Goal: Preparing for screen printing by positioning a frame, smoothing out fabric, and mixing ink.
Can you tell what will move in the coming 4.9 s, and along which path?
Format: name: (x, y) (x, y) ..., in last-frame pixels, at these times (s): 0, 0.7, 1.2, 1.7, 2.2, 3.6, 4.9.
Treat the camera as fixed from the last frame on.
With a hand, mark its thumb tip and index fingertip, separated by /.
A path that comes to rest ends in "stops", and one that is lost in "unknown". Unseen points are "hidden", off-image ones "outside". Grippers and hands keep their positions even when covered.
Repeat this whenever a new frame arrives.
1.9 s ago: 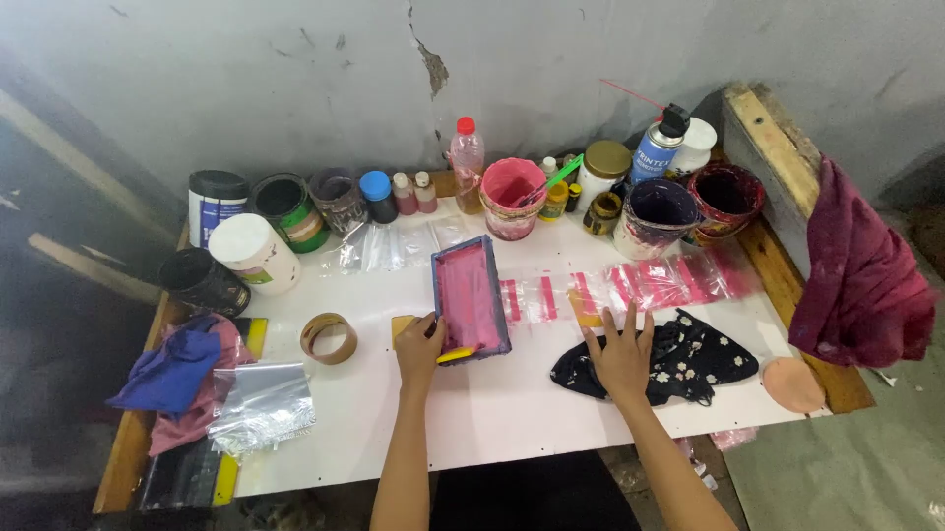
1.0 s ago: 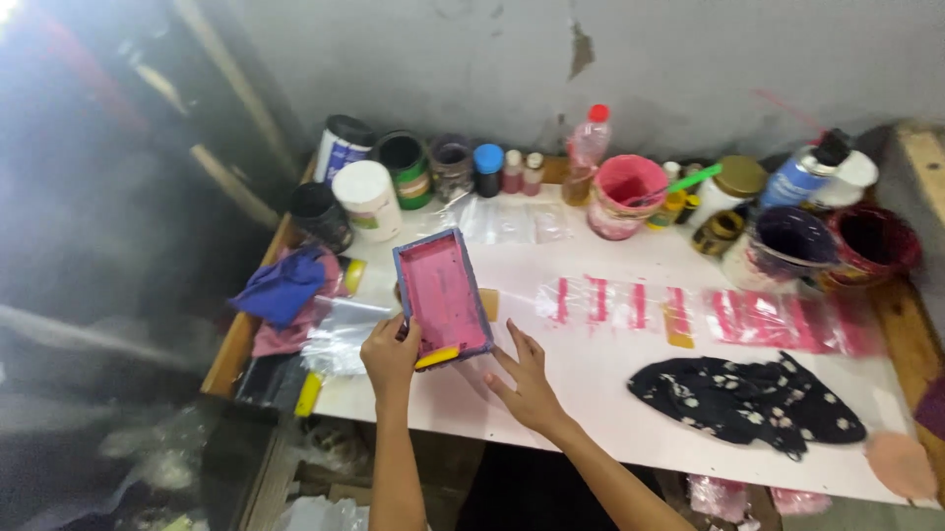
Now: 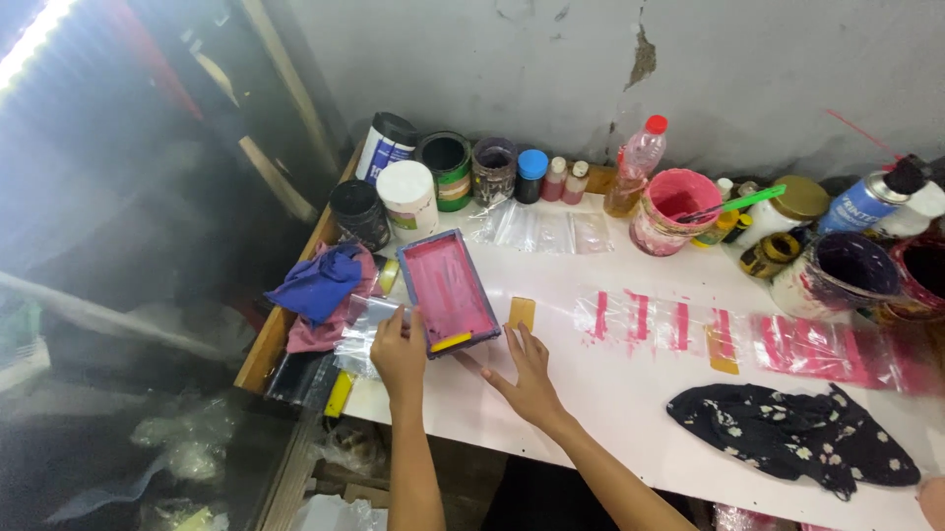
clear plastic bag strip with pink stripes: (661, 320) (652, 326) (651, 326) (684, 318) (813, 352) (831, 355) (831, 355)
black floral cloth: (791, 434) (791, 434) (791, 434) (791, 434) (791, 434) (788, 429) (616, 370)
left hand: (415, 313)/(403, 310) (579, 300)/(571, 281) (579, 299)/(574, 298) (608, 294)/(606, 287) (729, 322)/(736, 306) (762, 449)/(756, 412) (590, 409)/(579, 374)
right hand: (478, 370)/(505, 327) (733, 333)/(733, 322) (740, 327)/(738, 321) (782, 334)/(783, 329) (936, 364)/(918, 351) (860, 406)/(890, 397) (664, 359)/(676, 341)

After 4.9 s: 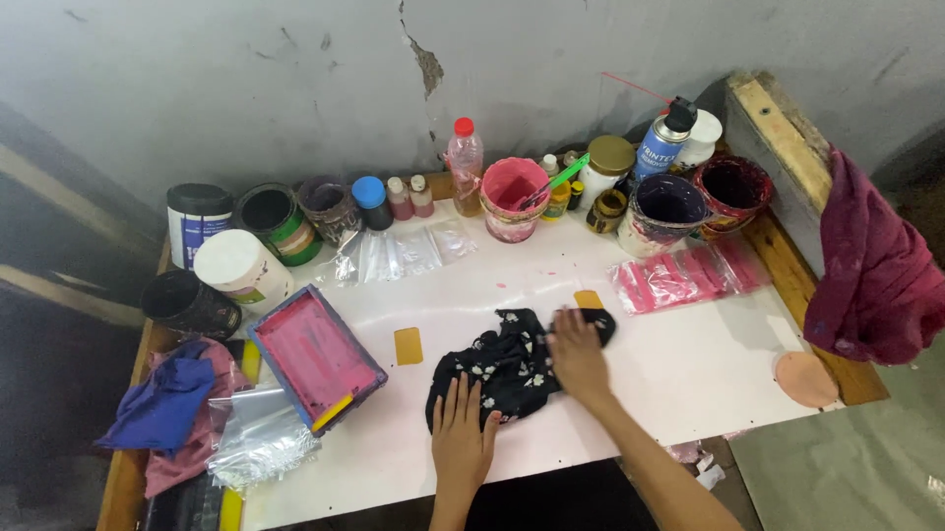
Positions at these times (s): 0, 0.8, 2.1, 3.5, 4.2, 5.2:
black floral cloth: (509, 364) (501, 357) (488, 311) (493, 333) (493, 351) (531, 416)
left hand: (496, 413)/(478, 382) (493, 400)/(474, 371) (488, 400)/(466, 368) (494, 399)/(475, 368) (492, 400)/(485, 411) (444, 395)/(440, 382)
right hand: (549, 336)/(556, 313) (538, 345)/(542, 316) (540, 263)/(544, 244) (508, 283)/(524, 254) (469, 288)/(505, 262) (495, 382)/(486, 369)

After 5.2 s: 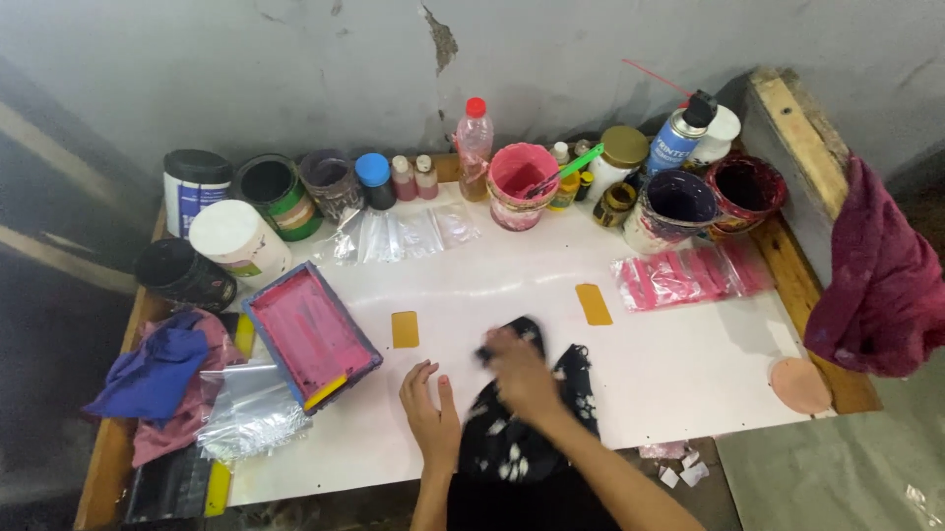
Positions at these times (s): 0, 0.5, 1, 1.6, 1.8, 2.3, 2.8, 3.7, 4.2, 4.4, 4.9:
black floral cloth: (527, 406) (542, 399) (527, 377) (516, 370) (543, 355) (569, 394) (593, 384) (575, 353) (489, 336) (558, 308) (510, 323)
left hand: (441, 380)/(437, 366) (526, 428)/(507, 413) (464, 377)/(462, 360) (443, 379)/(442, 363) stops
right hand: (491, 369)/(483, 356) (480, 327)/(481, 301) (522, 329)/(539, 301) (484, 368)/(500, 323) (524, 307)/(544, 274) (585, 391)/(611, 405) (560, 317)/(580, 291) (545, 308)/(543, 285) (456, 309)/(446, 288) (543, 264)/(547, 245) (487, 285)/(481, 265)

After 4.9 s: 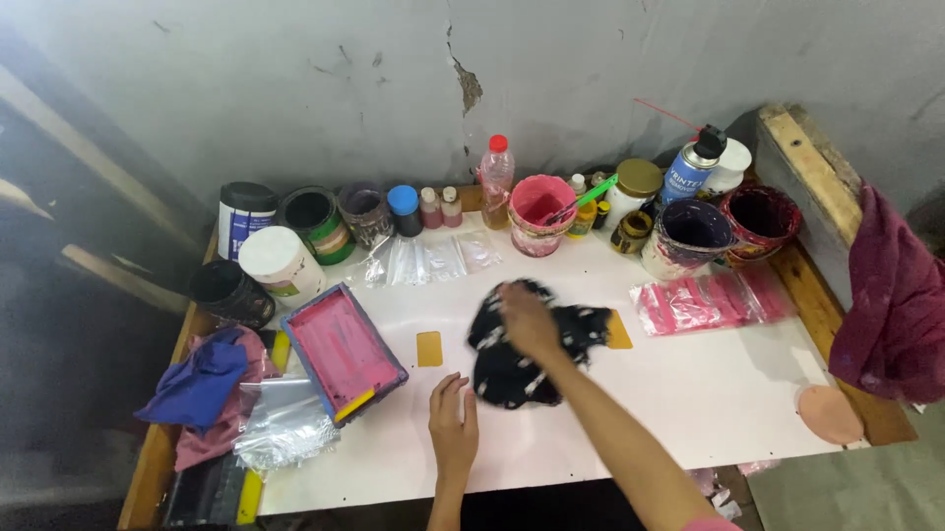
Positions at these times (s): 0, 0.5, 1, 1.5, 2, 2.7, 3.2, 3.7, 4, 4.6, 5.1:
black floral cloth: (529, 344) (510, 361) (580, 349) (576, 330) (566, 361) (541, 323) (539, 418) (518, 374) (578, 334) (652, 402) (589, 320)
left hand: (467, 393)/(466, 379) (470, 391)/(466, 377) (473, 393)/(470, 379) (474, 390)/(469, 377) (473, 391)/(472, 376) (473, 391)/(468, 377) (467, 388)/(461, 373) (475, 335)/(470, 326) (498, 320)/(485, 303) (504, 324)/(485, 305) (508, 325)/(497, 304)
right hand: (506, 306)/(501, 288) (455, 347)/(459, 316) (555, 309)/(574, 284) (530, 283)/(550, 262) (528, 330)/(526, 307) (509, 294)/(518, 268) (475, 404)/(478, 365) (468, 360)/(463, 339) (557, 289)/(567, 268) (604, 371)/(618, 345) (566, 262)/(580, 247)

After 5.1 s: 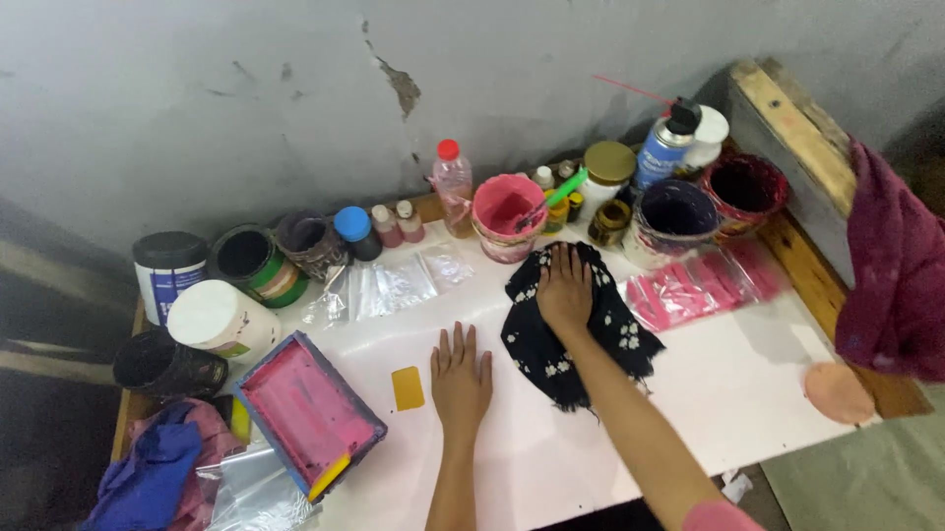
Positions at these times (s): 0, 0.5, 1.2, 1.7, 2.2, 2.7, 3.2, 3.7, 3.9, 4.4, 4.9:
black floral cloth: (574, 327) (553, 335) (561, 334) (643, 413) (644, 437) (600, 451) (715, 391) (755, 390) (758, 370) (646, 430) (589, 431)
left hand: (488, 351)/(473, 327) (481, 348)/(462, 325) (479, 350)/(458, 327) (494, 360)/(467, 332) (499, 378)/(477, 351) (500, 376)/(478, 349) (499, 380)/(478, 353) (501, 377)/(480, 351) (501, 377)/(480, 352) (497, 379)/(482, 351) (523, 400)/(517, 385)
right hand: (543, 268)/(555, 248) (515, 286)/(531, 261) (518, 298)/(532, 271) (590, 393)/(591, 358) (597, 415)/(592, 384) (529, 460)/(513, 431) (721, 334)/(720, 331) (743, 340)/(758, 324) (756, 318)/(775, 306) (584, 400)/(617, 369) (552, 398)/(540, 379)

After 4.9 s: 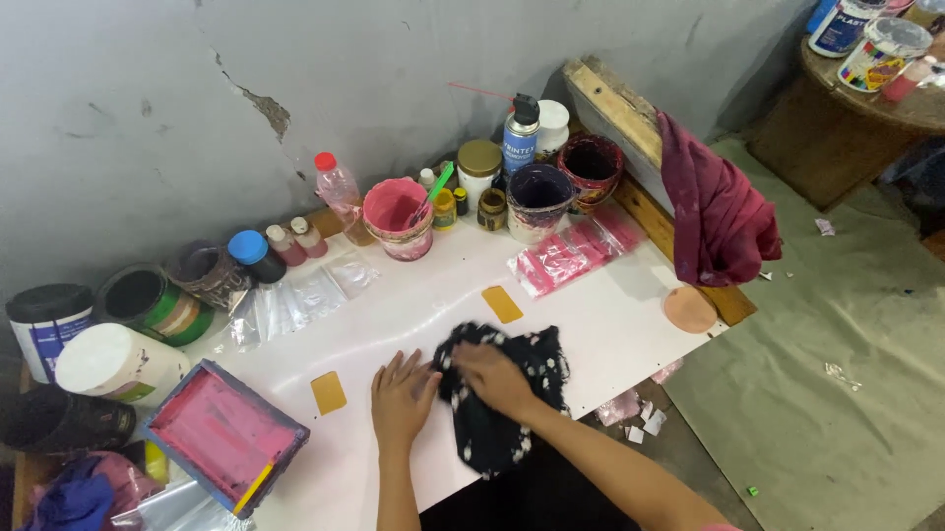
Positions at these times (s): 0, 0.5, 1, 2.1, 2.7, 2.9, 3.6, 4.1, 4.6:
black floral cloth: (501, 391) (446, 359) (462, 312) (461, 379) (462, 388) (454, 382) (468, 305) (419, 362) (345, 363)
left hand: (437, 377)/(432, 366) (391, 368)/(378, 354) (394, 365)/(384, 350) (398, 379)/(408, 382) (401, 377)/(417, 378) (402, 389)/(410, 384) (373, 405)/(390, 405) (357, 406)/(378, 400) (342, 409)/(361, 402)
right hand: (464, 370)/(450, 356) (390, 347)/(385, 323) (412, 298)/(416, 271) (400, 365)/(410, 384) (408, 369)/(426, 394) (427, 350)/(426, 370) (445, 301)/(451, 281) (407, 377)/(393, 357) (319, 390)/(311, 376)

